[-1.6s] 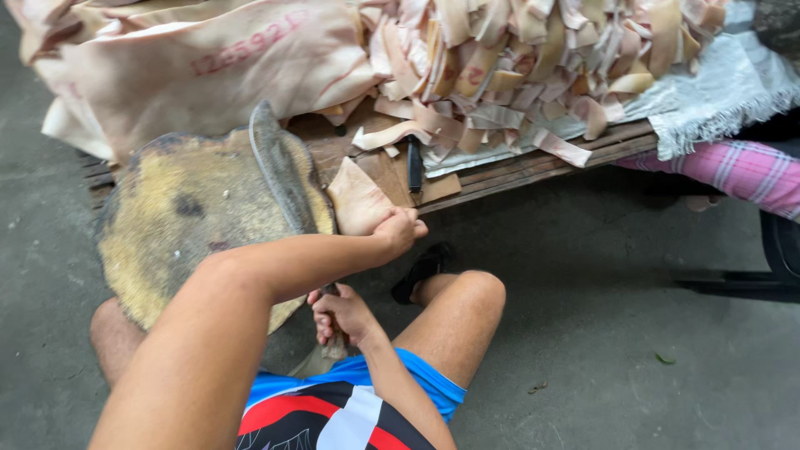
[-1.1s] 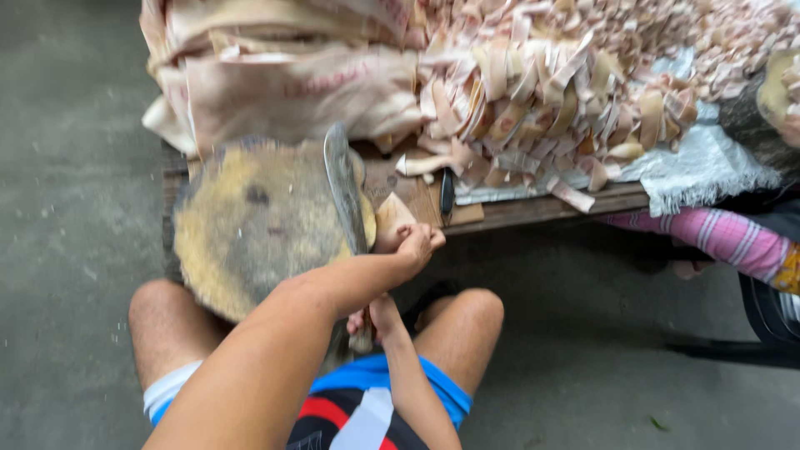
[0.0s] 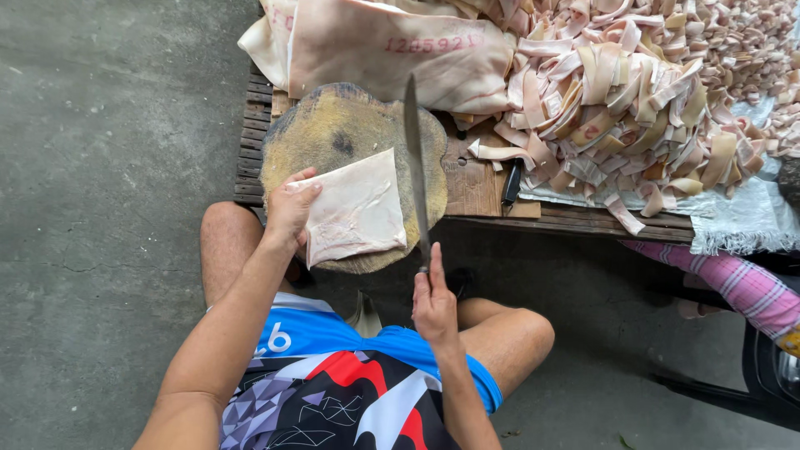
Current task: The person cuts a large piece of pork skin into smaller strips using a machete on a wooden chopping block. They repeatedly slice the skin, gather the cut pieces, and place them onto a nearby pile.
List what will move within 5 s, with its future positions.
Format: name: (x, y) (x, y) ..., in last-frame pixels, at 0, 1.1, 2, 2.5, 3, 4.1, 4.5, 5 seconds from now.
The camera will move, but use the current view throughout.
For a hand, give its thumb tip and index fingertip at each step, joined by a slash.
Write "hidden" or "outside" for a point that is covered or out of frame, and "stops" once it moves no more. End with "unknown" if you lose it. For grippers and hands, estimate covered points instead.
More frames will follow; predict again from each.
machete: (418, 181) (396, 184) (407, 183) (417, 153) (389, 183) (364, 197) (389, 176) (514, 144)
right hand: (417, 279)/(435, 247) (417, 274)/(423, 242) (425, 283)/(431, 252) (434, 290)/(448, 247) (409, 285)/(415, 254) (391, 294)/(395, 268) (408, 285)/(418, 250) (478, 339)/(510, 304)

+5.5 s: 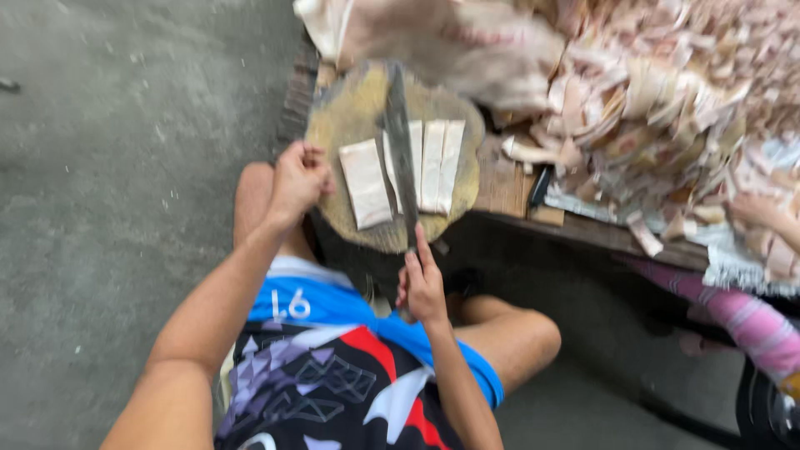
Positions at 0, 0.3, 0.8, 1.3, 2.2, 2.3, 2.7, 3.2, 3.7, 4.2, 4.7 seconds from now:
machete: (402, 169) (543, 128) (410, 175) (537, 213) (492, 226) (506, 160) (472, 188) (515, 215) (510, 251) (532, 191) (493, 196)
black-handled honing steel: (541, 185) (541, 185) (541, 185) (541, 185) (541, 185) (542, 184) (546, 182) (554, 177) (369, 208) (289, 241) (332, 264)
small bunch of pork skin strips: (432, 165) (432, 165) (432, 165) (433, 167) (748, 143) hidden hidden hidden hidden hidden hidden
left hand: (327, 164)/(324, 152) (311, 154)/(310, 146) (343, 172)/(357, 148) (417, 190)/(455, 188) (782, 151)/(756, 131) (666, 179)/(664, 167) (545, 190)/(537, 170) (556, 184)/(546, 189) (361, 298)/(335, 321) (253, 324)/(251, 323) (295, 346)/(294, 336)
right hand: (407, 256)/(419, 226) (463, 293)/(488, 266) (415, 257)/(428, 226) (505, 287)/(521, 265) (473, 264)/(484, 242) (471, 265)/(482, 242) (452, 261)/(452, 250) (510, 272)/(489, 255) (493, 334)/(505, 335) (552, 295)/(558, 293) (545, 253)/(556, 237)

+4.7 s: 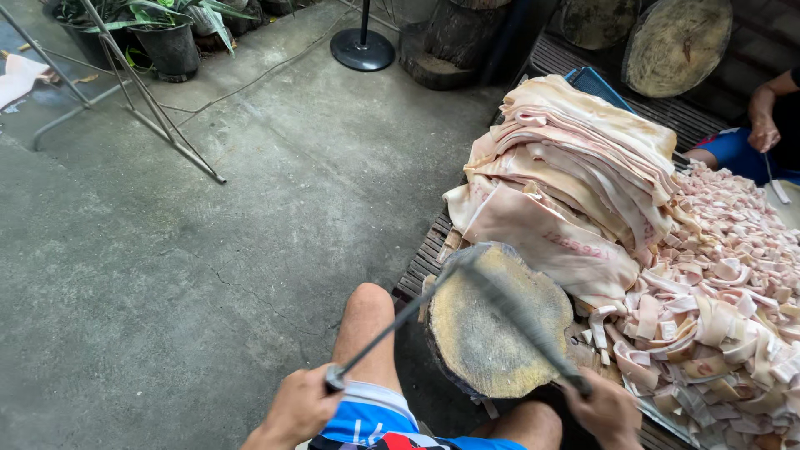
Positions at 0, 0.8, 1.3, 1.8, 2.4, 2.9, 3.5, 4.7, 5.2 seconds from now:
machete: (522, 319) (473, 280) (507, 266) (510, 283) (521, 273) (489, 321) (583, 362) (531, 365) (553, 362)
black-handled honing steel: (390, 328) (424, 297) (355, 275) (349, 256) (362, 261) (441, 287) (600, 265) (583, 253) (583, 253)
long stamped sheet of pork skin: (550, 244) (550, 244) (550, 244) (550, 244) (550, 244) (550, 244) (550, 244) (615, 183) (472, 268)
left hand: (344, 382)/(343, 376) (378, 365)/(368, 369) (307, 342)/(299, 344) (297, 320)/(288, 322) (297, 315)/(288, 314) (373, 338)/(358, 334) (535, 308)/(535, 302) (581, 139)/(587, 141) (401, 266)/(395, 247)
right hand: (560, 379)/(571, 368) (494, 375)/(504, 365) (515, 359)/(524, 369) (529, 364)/(536, 364) (508, 360)/(515, 368) (488, 389)/(494, 398) (499, 410)/(499, 422) (490, 404)/(486, 396) (492, 416)/(493, 403)

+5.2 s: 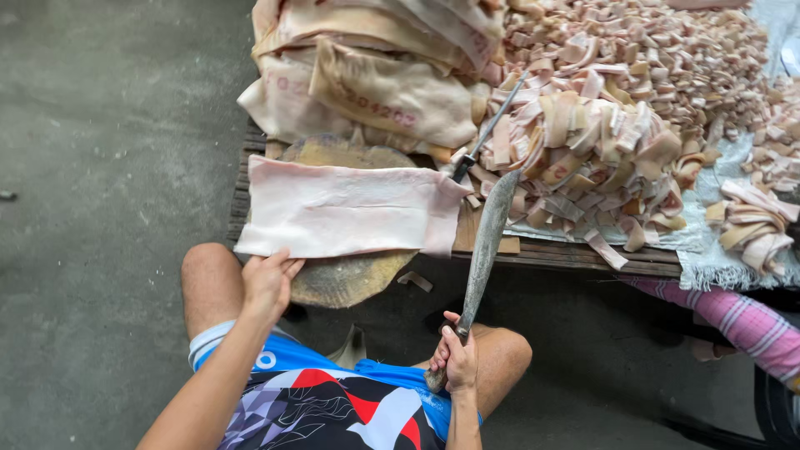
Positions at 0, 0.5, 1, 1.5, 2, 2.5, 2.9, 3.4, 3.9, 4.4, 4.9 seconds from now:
machete: (485, 250) (382, 214) (512, 137) (381, 201) (362, 195) (362, 154) (345, 196) (367, 160) (346, 211) (403, 157) (337, 205)
long stamped sheet of pork skin: (350, 210) (350, 202) (338, 209) (339, 208) (334, 218) (310, 219) (308, 218) (310, 224) (309, 225) (318, 222) (281, 223)
left hand: (285, 241)/(272, 223) (292, 201)/(288, 197) (267, 218)/(271, 201) (270, 210)/(274, 194) (259, 206)/(259, 198) (265, 195)/(266, 184) (263, 194)/(264, 186) (275, 202)/(276, 191) (273, 203)/(271, 190) (290, 200)/(289, 189) (259, 195)/(256, 184)
right hand: (448, 329)/(446, 314) (380, 289)/(403, 260) (448, 318)/(497, 275) (392, 282)/(400, 255) (378, 285)/(386, 254) (374, 283)/(387, 244) (356, 290)/(362, 259) (377, 275)/(391, 239) (361, 295)/(366, 265) (386, 292)/(400, 261) (364, 291)/(367, 264)

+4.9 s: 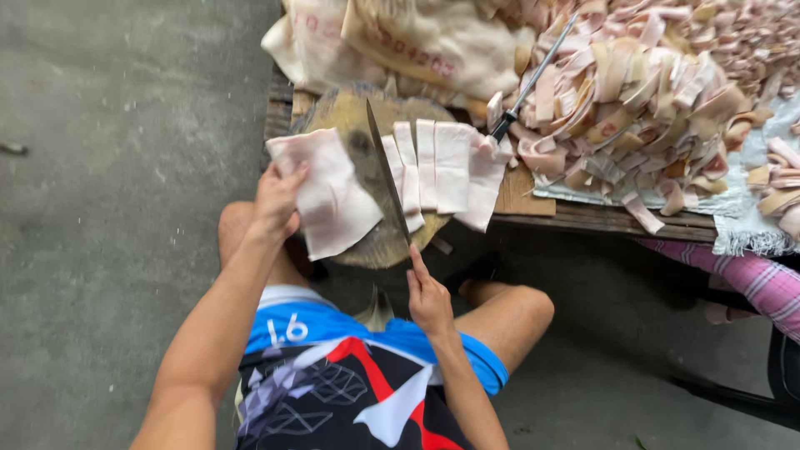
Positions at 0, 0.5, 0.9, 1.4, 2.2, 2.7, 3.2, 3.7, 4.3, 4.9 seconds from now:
machete: (388, 177) (424, 161) (401, 165) (396, 179) (388, 186) (407, 181) (564, 125) (393, 174) (371, 185) (350, 180)
long stamped sheet of pork skin: (328, 194) (362, 209) (361, 202) (353, 202) (355, 198) (351, 192) (356, 186) (347, 189) (343, 193) (343, 195)
left hand: (307, 162)/(302, 150) (348, 196)/(341, 181) (323, 182)/(315, 181) (314, 191)/(315, 179) (324, 186)/(327, 174) (353, 169)/(354, 153) (327, 179)/(319, 171) (326, 181)/(324, 173) (325, 186)/(321, 178) (278, 185)/(276, 182)
right hand: (411, 270)/(416, 242) (433, 261)/(443, 230) (422, 271)/(428, 238) (416, 266)/(421, 239) (407, 274)/(414, 245) (427, 262)/(432, 235) (458, 319)/(489, 298) (411, 277)/(419, 244) (399, 281)/(403, 252) (377, 280)/(383, 249)

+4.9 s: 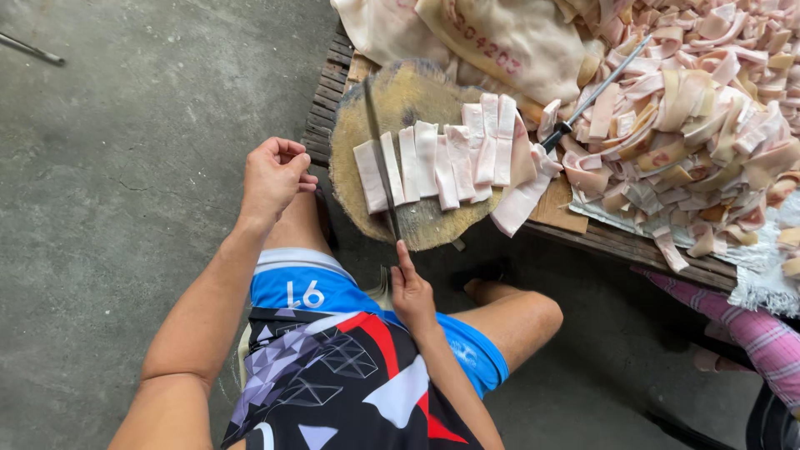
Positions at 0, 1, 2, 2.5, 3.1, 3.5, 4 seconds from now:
machete: (380, 162) (564, 222) (552, 224) (564, 245) (577, 257) (573, 254) (570, 246)
large bunch of pork skin strips: (444, 159) (483, 145) (522, 151) (514, 163) (768, 153) hidden hidden
left hand: (307, 157)/(305, 154) (453, 205)/(494, 164) (420, 176)/(504, 183) (459, 170)/(475, 159) (743, 145)/(715, 149) (597, 170)/(579, 159) (512, 145)/(510, 146)
right hand: (392, 266)/(402, 237) (506, 293)/(514, 268) (502, 289)/(507, 263) (507, 309)/(516, 283) (513, 315)/(523, 291) (512, 307)/(525, 283) (506, 302)/(522, 276)

